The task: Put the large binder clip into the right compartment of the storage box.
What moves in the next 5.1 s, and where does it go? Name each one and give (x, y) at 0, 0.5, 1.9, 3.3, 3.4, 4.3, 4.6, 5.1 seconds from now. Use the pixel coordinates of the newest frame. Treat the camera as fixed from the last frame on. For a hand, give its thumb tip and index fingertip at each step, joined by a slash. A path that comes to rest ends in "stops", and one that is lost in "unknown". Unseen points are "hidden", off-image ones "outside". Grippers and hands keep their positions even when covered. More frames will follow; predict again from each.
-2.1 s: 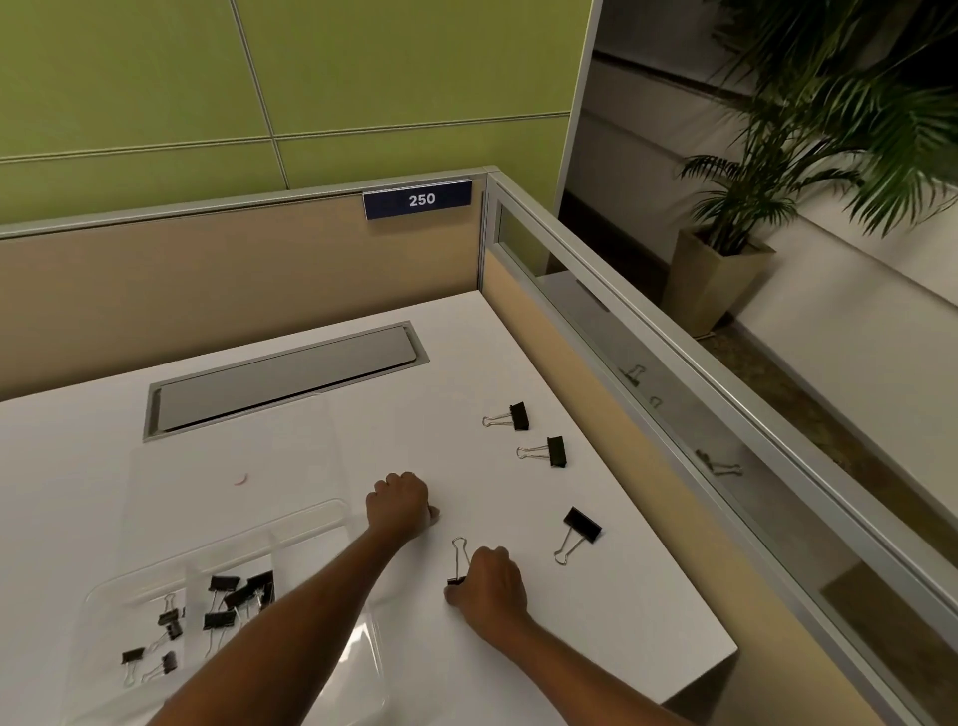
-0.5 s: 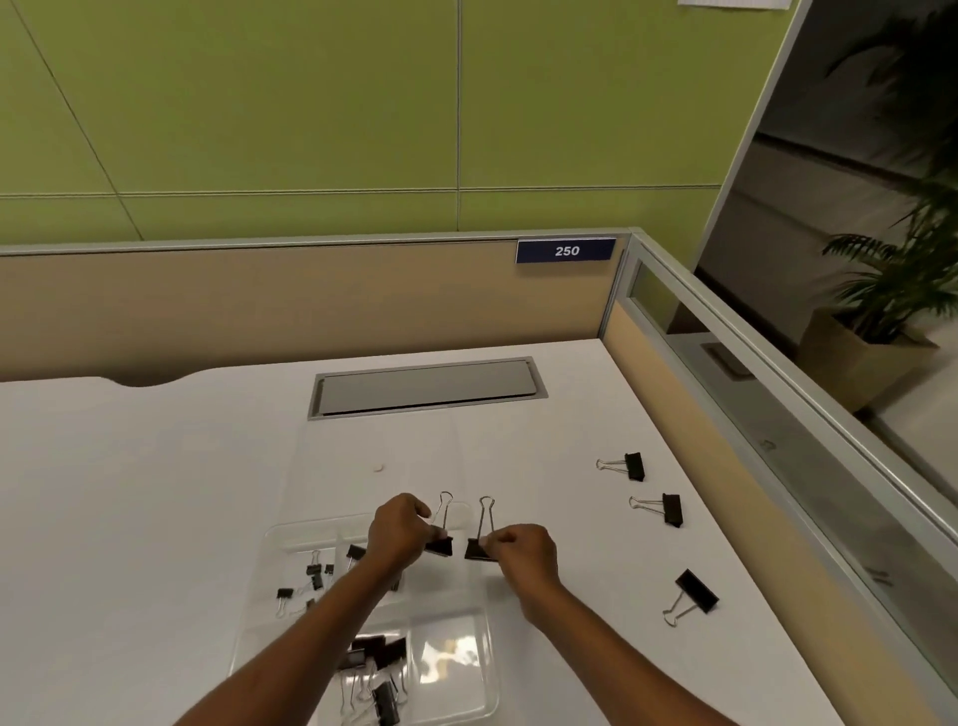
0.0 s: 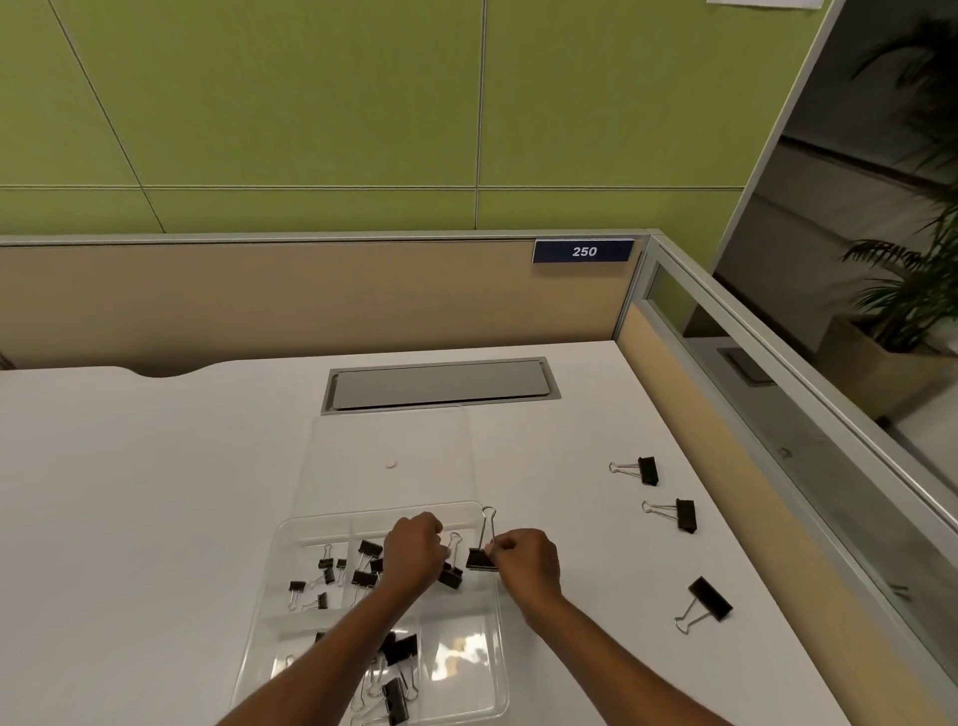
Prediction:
large black binder clip: (482, 557) (462, 559) stops
large black binder clip: (683, 515) (683, 515) (683, 515) (683, 515) (683, 515) (690, 520) (694, 527) (658, 512)
large black binder clip: (708, 600) (708, 600) (708, 600) hidden hidden (704, 589) (697, 590) (685, 581)
left hand: (444, 545)/(439, 529) (430, 531)/(433, 517) (460, 509)/(469, 499) (629, 511)/(620, 489) (642, 516)/(634, 490) (691, 525)/(690, 499) (691, 533)/(687, 502) (663, 510)/(649, 504)
right hand: (488, 547)/(486, 561) (474, 544)/(476, 534) (488, 581)/(476, 577) (653, 595)/(669, 585) (668, 589)/(686, 586) (688, 584)/(718, 591) (688, 591)/(711, 593) (675, 583)/(704, 583)

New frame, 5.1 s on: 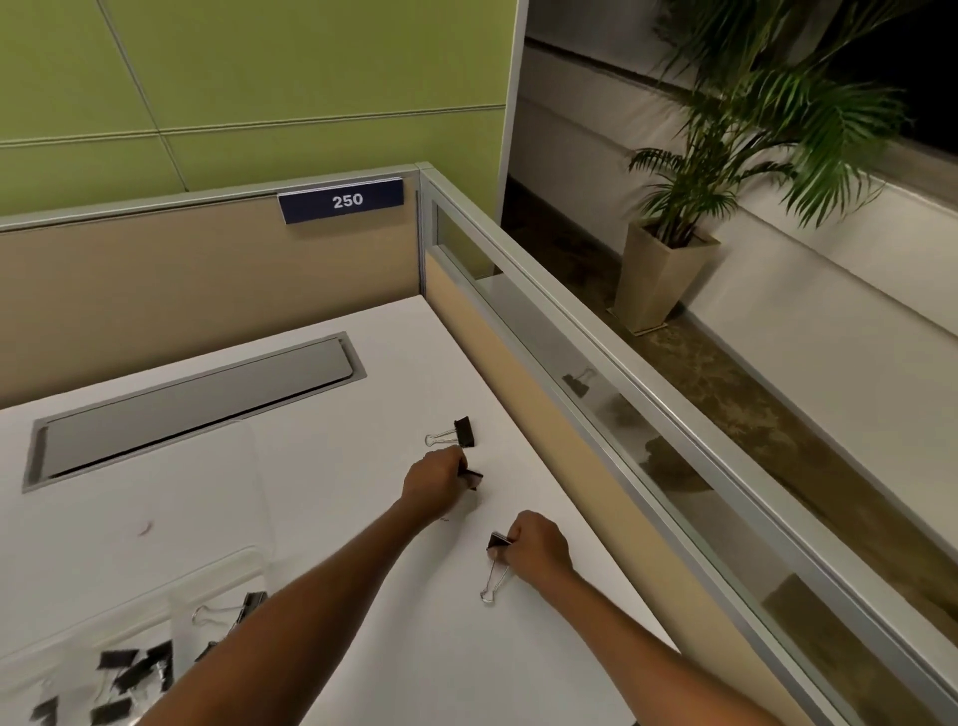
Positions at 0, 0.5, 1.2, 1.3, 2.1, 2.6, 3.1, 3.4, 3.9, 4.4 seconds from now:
large black binder clip: (470, 479) (359, 494) (233, 569) (231, 579) (212, 603) (223, 597) stops
large black binder clip: (498, 546) (410, 516) (267, 557) (255, 562) (213, 611) (213, 630) hidden hidden hidden hidden
large black binder clip: (461, 433) (461, 433) (461, 433) (461, 433) (461, 433) (461, 433) (461, 433) (458, 432) (453, 432) (442, 451)
left hand: (474, 476)/(461, 473) (367, 488)/(350, 497) (238, 566)/(221, 567) (235, 577)/(220, 576) (160, 616)/(173, 595) (194, 584)/(195, 568) (287, 497)/(275, 481) (334, 464)/(320, 447) (359, 445)/(347, 428) (340, 455)/(329, 435)
right hand: (492, 550)/(516, 542) (402, 522)/(421, 516) (272, 564)/(280, 551) (258, 574)/(265, 559) (207, 614)/(216, 593) (219, 597)/(228, 561) (338, 492)/(354, 473) (415, 451)/(419, 426) (452, 444)/(458, 430) (437, 448)/(448, 443)

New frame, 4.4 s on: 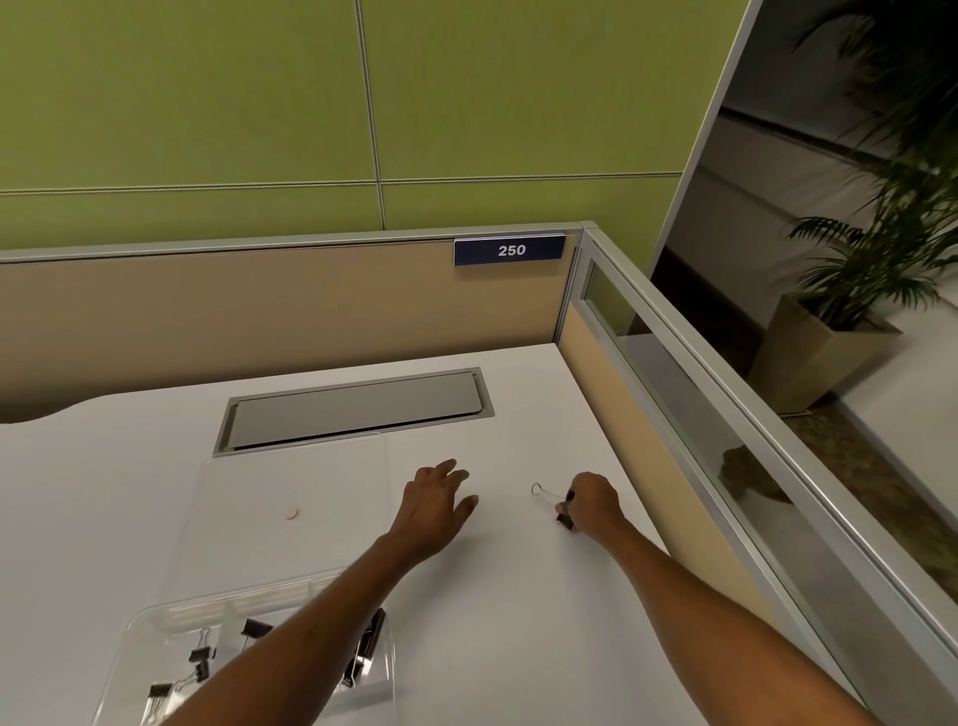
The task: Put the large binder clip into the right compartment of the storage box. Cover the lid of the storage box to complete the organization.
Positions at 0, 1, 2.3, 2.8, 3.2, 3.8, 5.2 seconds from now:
large black binder clip: (563, 512) (371, 598) (359, 617) stops
clear plastic lid with orange dot: (292, 513) (292, 513) (292, 513) (292, 513) (291, 514) (297, 511) (270, 493)
left hand: (472, 495)/(464, 471) (331, 545)/(331, 516) (239, 565)/(218, 537) (237, 500)/(210, 494) (225, 501)/(183, 489) (234, 493)/(192, 496) (154, 488)/(163, 495)
right hand: (560, 508)/(573, 506) (384, 586)/(373, 603) (334, 549)/(351, 537) (345, 487)/(376, 476) (340, 474)/(369, 470) (338, 473)/(378, 471) (376, 480)/(367, 451)

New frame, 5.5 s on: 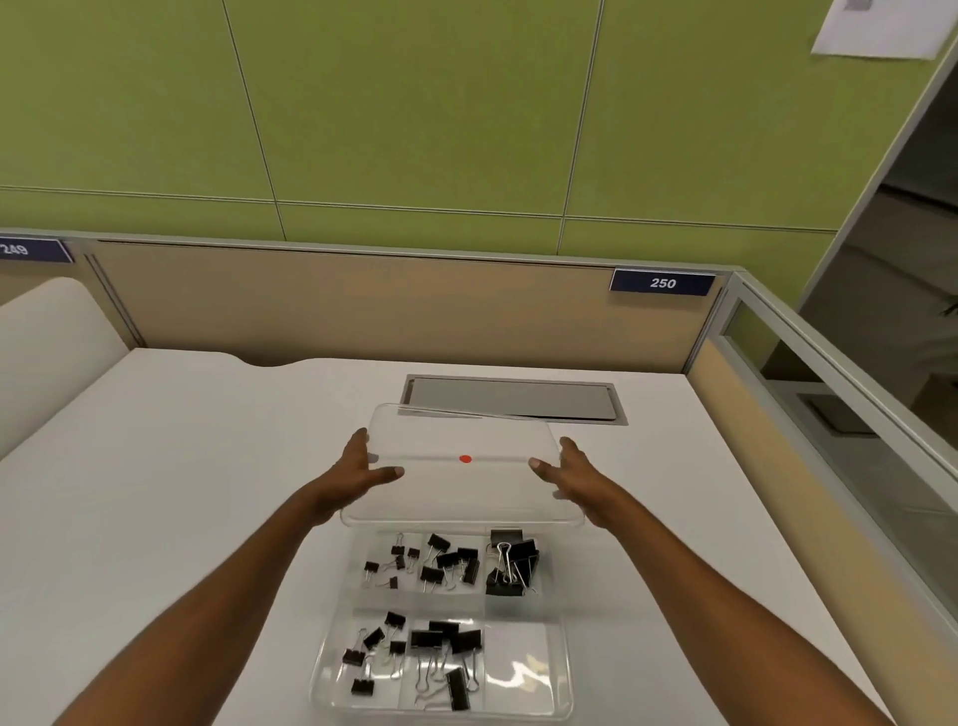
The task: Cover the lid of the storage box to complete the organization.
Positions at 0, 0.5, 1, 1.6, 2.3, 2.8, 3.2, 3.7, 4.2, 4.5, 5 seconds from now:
clear plastic lid with orange dot: (465, 461) (443, 555) (446, 592) (453, 595) (454, 591) (453, 592) (454, 593) (453, 592) (449, 597) (449, 596) (453, 567)
left hand: (408, 467)/(375, 432) (368, 562)/(336, 514) (372, 614)/(354, 570) (391, 609)/(367, 564) (410, 543)/(372, 500) (413, 542)/(382, 498) (415, 544)/(385, 499) (416, 542)/(384, 499) (393, 622)/(360, 574) (394, 621)/(360, 571) (408, 598)/(369, 542)
right hand: (529, 458)/(559, 441) (519, 565)/(542, 559) (536, 611)/(558, 572) (544, 609)/(561, 579) (507, 547)/(535, 513) (503, 546)/(537, 509) (500, 546)/(537, 507) (510, 538)/(540, 516) (496, 638)/(529, 582) (494, 646)/(528, 590) (498, 613)/(528, 563)

